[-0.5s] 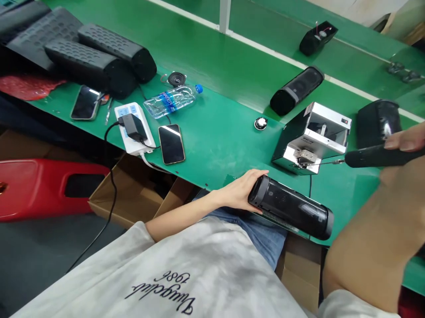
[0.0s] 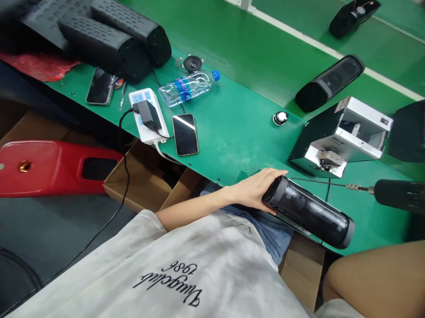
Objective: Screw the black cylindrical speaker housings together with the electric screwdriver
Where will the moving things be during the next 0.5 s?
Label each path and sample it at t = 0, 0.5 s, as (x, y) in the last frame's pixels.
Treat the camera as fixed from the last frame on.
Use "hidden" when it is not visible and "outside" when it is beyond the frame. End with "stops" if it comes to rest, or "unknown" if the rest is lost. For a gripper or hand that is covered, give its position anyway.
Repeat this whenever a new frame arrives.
black cylindrical speaker housing: (309, 212) (301, 207)

